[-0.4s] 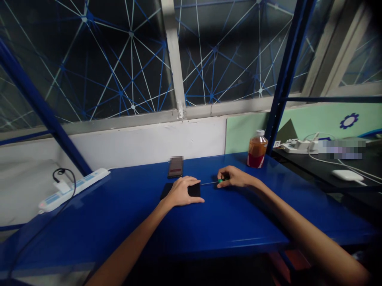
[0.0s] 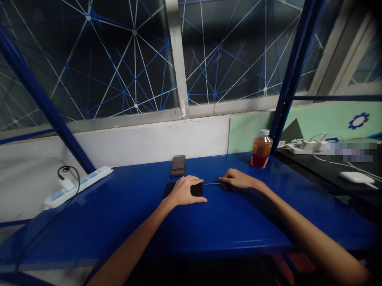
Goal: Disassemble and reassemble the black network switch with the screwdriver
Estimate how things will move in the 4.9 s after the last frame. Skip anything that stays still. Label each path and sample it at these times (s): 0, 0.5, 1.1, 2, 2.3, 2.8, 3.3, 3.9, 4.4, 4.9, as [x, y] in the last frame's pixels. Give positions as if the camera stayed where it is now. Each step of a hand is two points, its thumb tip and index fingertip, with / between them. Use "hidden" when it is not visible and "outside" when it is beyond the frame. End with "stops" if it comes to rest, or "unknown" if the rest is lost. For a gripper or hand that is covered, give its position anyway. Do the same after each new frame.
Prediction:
right hand: [218, 178]/[228, 189] [221, 190]/[227, 186] [220, 188]/[223, 182] [219, 182]/[223, 181] [221, 187]/[224, 181] [219, 187]/[223, 183] [217, 181]/[224, 185] [218, 187]/[225, 186] [218, 188]/[223, 182] [217, 182]/[226, 186]

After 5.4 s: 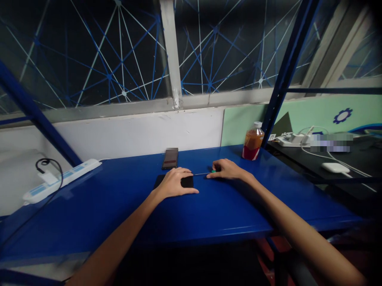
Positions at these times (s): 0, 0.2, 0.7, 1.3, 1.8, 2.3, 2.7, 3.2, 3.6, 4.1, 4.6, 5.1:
green-handled screwdriver: [213, 172] [214, 171] [214, 171] [220, 164] [213, 178] [213, 179] stops
right hand: [208, 177]/[216, 173] [209, 175]/[218, 172] [209, 175]/[218, 173] [215, 164]/[225, 166] [209, 177]/[222, 181] [208, 179]/[221, 183] [209, 179]/[220, 183] [212, 183]/[219, 182] [210, 182]/[218, 184] [209, 177]/[220, 186] [211, 182]/[220, 185] [212, 184]/[222, 184]

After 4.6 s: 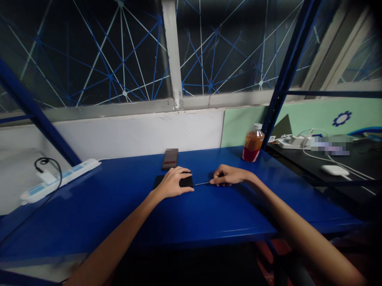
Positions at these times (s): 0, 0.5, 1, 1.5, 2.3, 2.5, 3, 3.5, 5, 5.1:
right hand: [211, 183]/[220, 187] [212, 185]/[221, 186] [210, 179]/[221, 184] [212, 187]/[219, 184] [214, 191]/[217, 183] [211, 185]/[214, 181] [214, 190]/[218, 184] [212, 182]/[220, 185] stops

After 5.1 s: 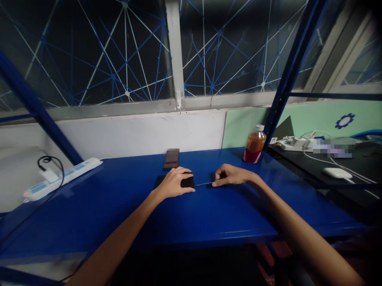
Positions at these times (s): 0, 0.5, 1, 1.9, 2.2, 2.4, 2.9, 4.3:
left hand: [196, 191]/[196, 175] [196, 191]/[196, 176] [196, 191]/[196, 176] [196, 191]/[196, 176] [196, 191]/[196, 176] [196, 191]/[196, 176] [196, 191]/[195, 176] [198, 180]/[197, 182]
right hand: [214, 185]/[223, 185] [213, 181]/[219, 185] [214, 186]/[217, 184] [214, 184]/[218, 185] [217, 193]/[219, 184] [213, 185]/[217, 183] [216, 191]/[217, 182] [218, 185]/[221, 177]

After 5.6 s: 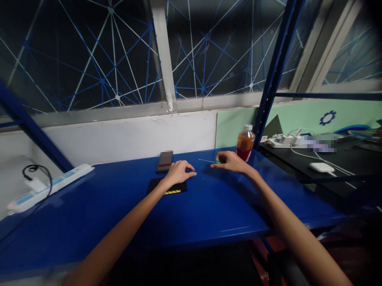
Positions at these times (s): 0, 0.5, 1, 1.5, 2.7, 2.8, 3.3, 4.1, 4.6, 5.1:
black network switch: [167, 186] [168, 185] [169, 190] [170, 192] [176, 192] [177, 192] [173, 187] stops
green-handled screwdriver: [217, 163] [215, 166] [215, 166] [214, 168] [213, 168] [213, 168] [212, 174] [211, 178] stops
left hand: [197, 174]/[195, 172] [182, 189]/[184, 179] [184, 181]/[178, 175] [186, 181]/[181, 171] [183, 174]/[180, 179] [183, 178]/[185, 183] [192, 200]/[191, 179] [194, 200]/[191, 178] stops
right hand: [212, 166]/[220, 164] [210, 170]/[218, 166] [210, 170]/[219, 167] [209, 172]/[217, 168] [209, 172]/[217, 169] [209, 173]/[216, 170] [207, 174]/[219, 180] [207, 178]/[216, 183] [207, 178]/[216, 183] [208, 183]/[217, 182]

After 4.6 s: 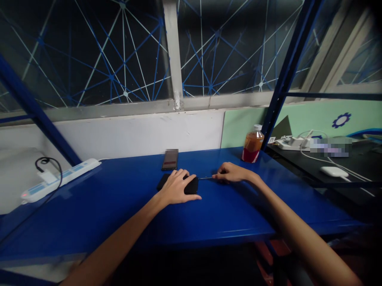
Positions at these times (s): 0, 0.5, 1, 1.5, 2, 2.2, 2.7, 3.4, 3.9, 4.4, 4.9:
right hand: [213, 177]/[222, 183] [214, 182]/[224, 181] [211, 171]/[220, 178] [211, 180]/[217, 176] [213, 181]/[220, 179] [212, 179]/[217, 178] [214, 183]/[217, 176] [214, 182]/[217, 176] [213, 181]/[218, 178] [212, 176]/[219, 178] [211, 172]/[217, 175]

